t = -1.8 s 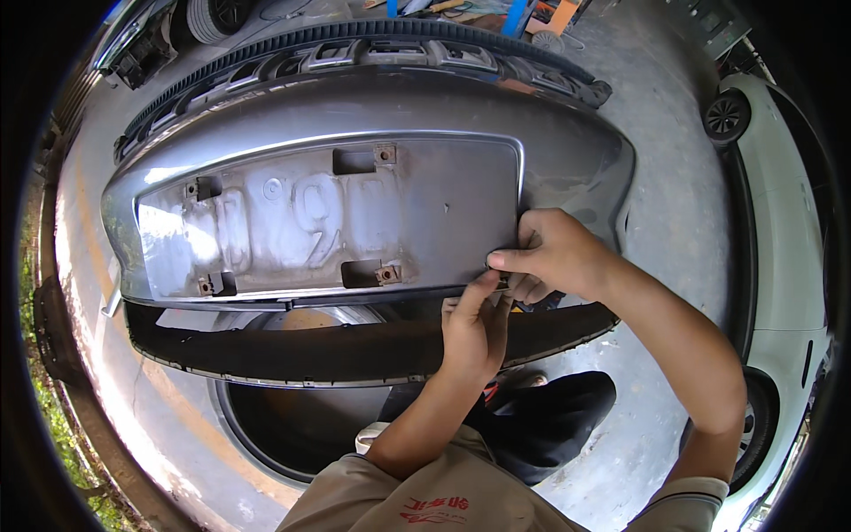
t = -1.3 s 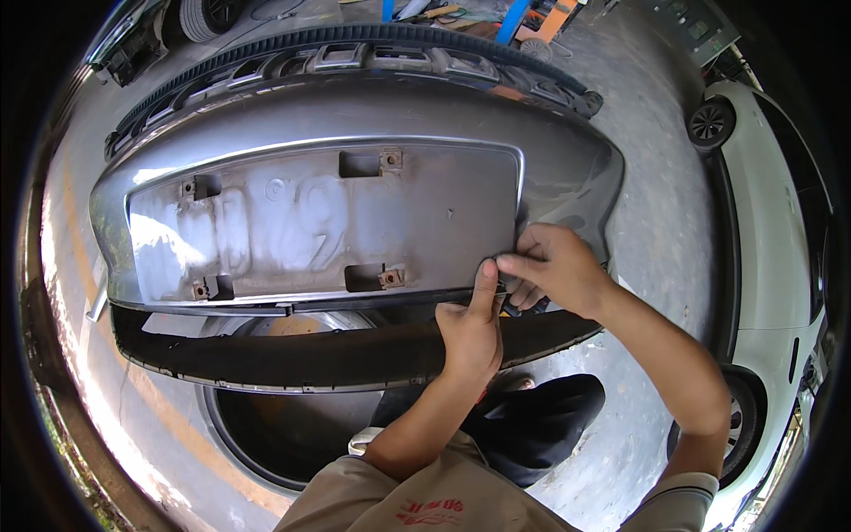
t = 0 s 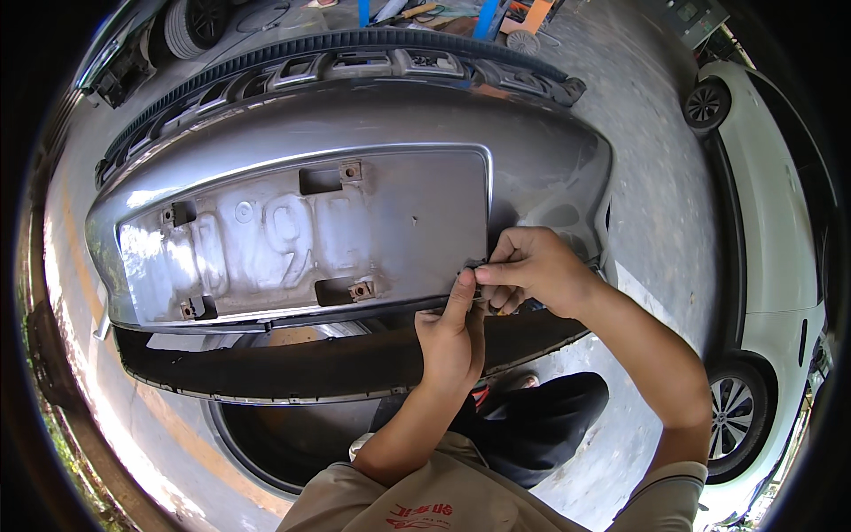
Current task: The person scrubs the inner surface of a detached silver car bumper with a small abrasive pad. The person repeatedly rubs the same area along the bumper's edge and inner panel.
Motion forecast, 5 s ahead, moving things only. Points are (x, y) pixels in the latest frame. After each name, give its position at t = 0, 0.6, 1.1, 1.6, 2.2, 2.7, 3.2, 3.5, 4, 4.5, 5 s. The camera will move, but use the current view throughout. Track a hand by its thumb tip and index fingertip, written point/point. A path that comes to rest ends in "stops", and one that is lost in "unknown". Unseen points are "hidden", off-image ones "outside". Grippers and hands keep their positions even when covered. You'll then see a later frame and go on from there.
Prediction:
left hand: (468, 276)/(463, 267) (469, 275)/(458, 264) (473, 275)/(455, 262) (472, 271)/(455, 260) (465, 275)/(456, 262) (449, 281)/(453, 265) (458, 280)/(452, 269) (459, 280)/(452, 266) (457, 275)/(449, 264) stops

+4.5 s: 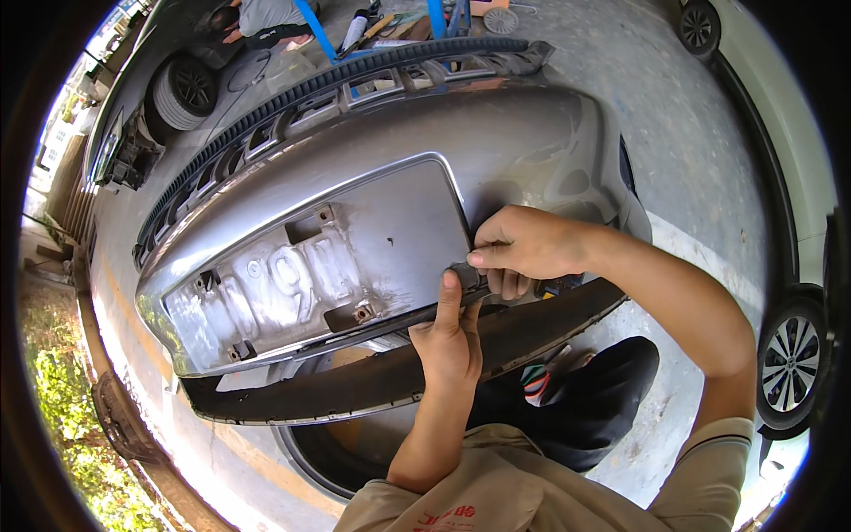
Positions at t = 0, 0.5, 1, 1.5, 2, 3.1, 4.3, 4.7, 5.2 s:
left hand: (449, 277)/(441, 264) (454, 275)/(444, 265) (454, 274)/(453, 260) (458, 271)/(457, 261) (463, 278)/(461, 267) (458, 286)/(452, 271) (446, 285)/(454, 268) stops
right hand: (472, 258)/(490, 276) (472, 265)/(494, 278) (459, 250)/(492, 268) (477, 269)/(497, 270) (474, 268)/(493, 270) (468, 276)/(485, 279) (471, 277)/(487, 278) stops

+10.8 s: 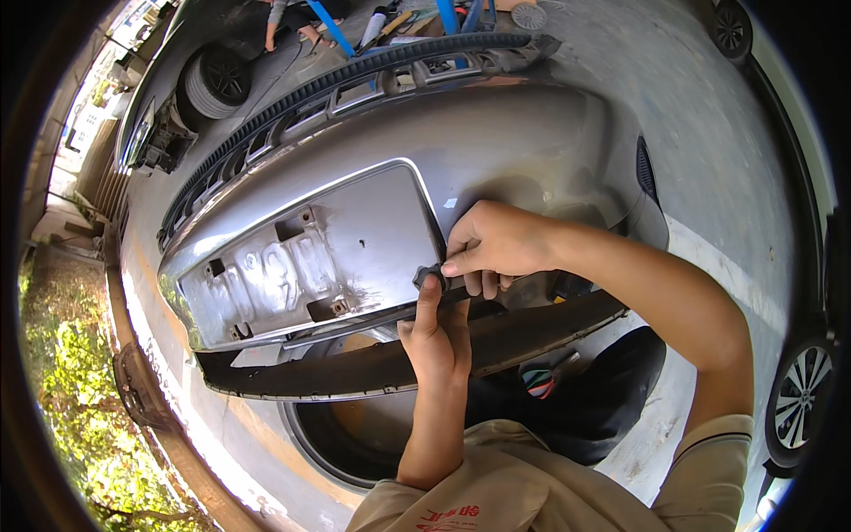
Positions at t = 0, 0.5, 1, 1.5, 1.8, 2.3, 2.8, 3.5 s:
small dark gray pad: (428, 277) (431, 272) (437, 270) stops
left hand: (431, 280)/(424, 263) (437, 277)/(426, 261) (438, 275)/(426, 258) (433, 269)/(398, 263) (434, 269)/(402, 262) (432, 270)/(401, 262) (433, 269)/(421, 260) (444, 270)/(427, 251)
right hand: (448, 266)/(461, 277) (448, 263)/(463, 272) (450, 257)/(466, 270) (449, 259)/(483, 259) (455, 257)/(488, 255) (449, 262)/(478, 263) (466, 247)/(462, 254) (460, 250)/(462, 254)

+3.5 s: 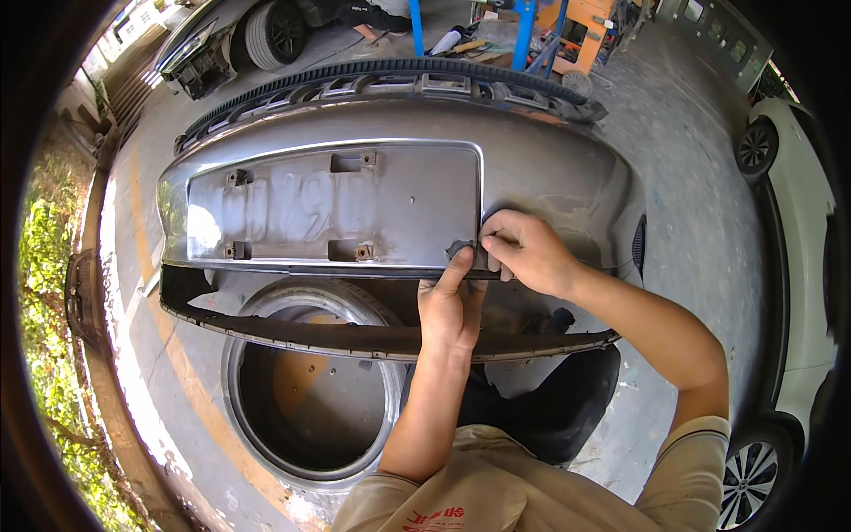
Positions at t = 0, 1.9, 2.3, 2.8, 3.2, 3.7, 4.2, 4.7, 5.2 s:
left hand: (466, 254)/(453, 236) (463, 246)/(466, 245) (462, 242)/(467, 242) (456, 243)/(455, 238) (449, 242)/(453, 237) (447, 240)/(450, 231) (448, 250)/(456, 242) (444, 248)/(455, 242) (451, 245)/(457, 241)
right hand: (485, 242)/(484, 247) (475, 245)/(481, 257) (473, 245)/(479, 257) (475, 244)/(478, 258) (472, 247)/(476, 259) (477, 243)/(476, 253) (471, 249)/(477, 256) stops

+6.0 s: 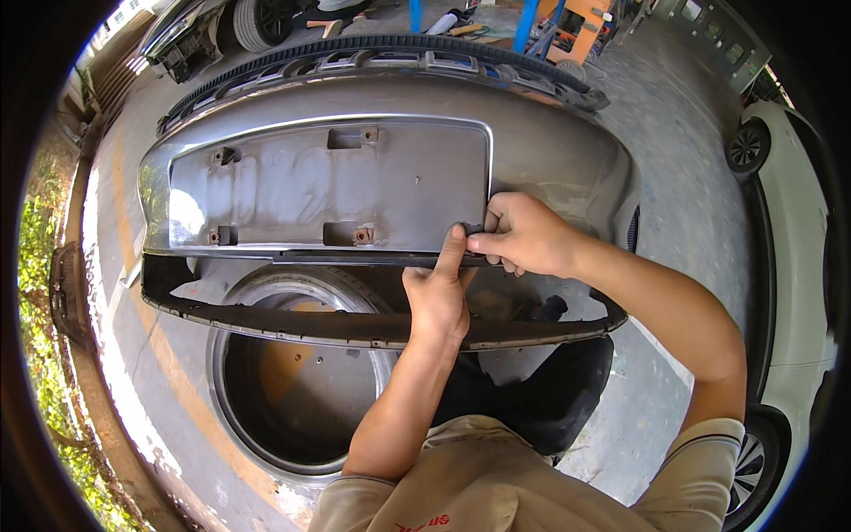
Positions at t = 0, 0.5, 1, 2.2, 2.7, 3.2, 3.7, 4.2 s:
right hand: (472, 243)/(490, 243) (470, 225)/(487, 236) (465, 220)/(483, 234) (467, 220)/(484, 231) (474, 228)/(491, 234) (464, 229)/(485, 236) (454, 229)/(477, 235) (469, 228)/(487, 236)

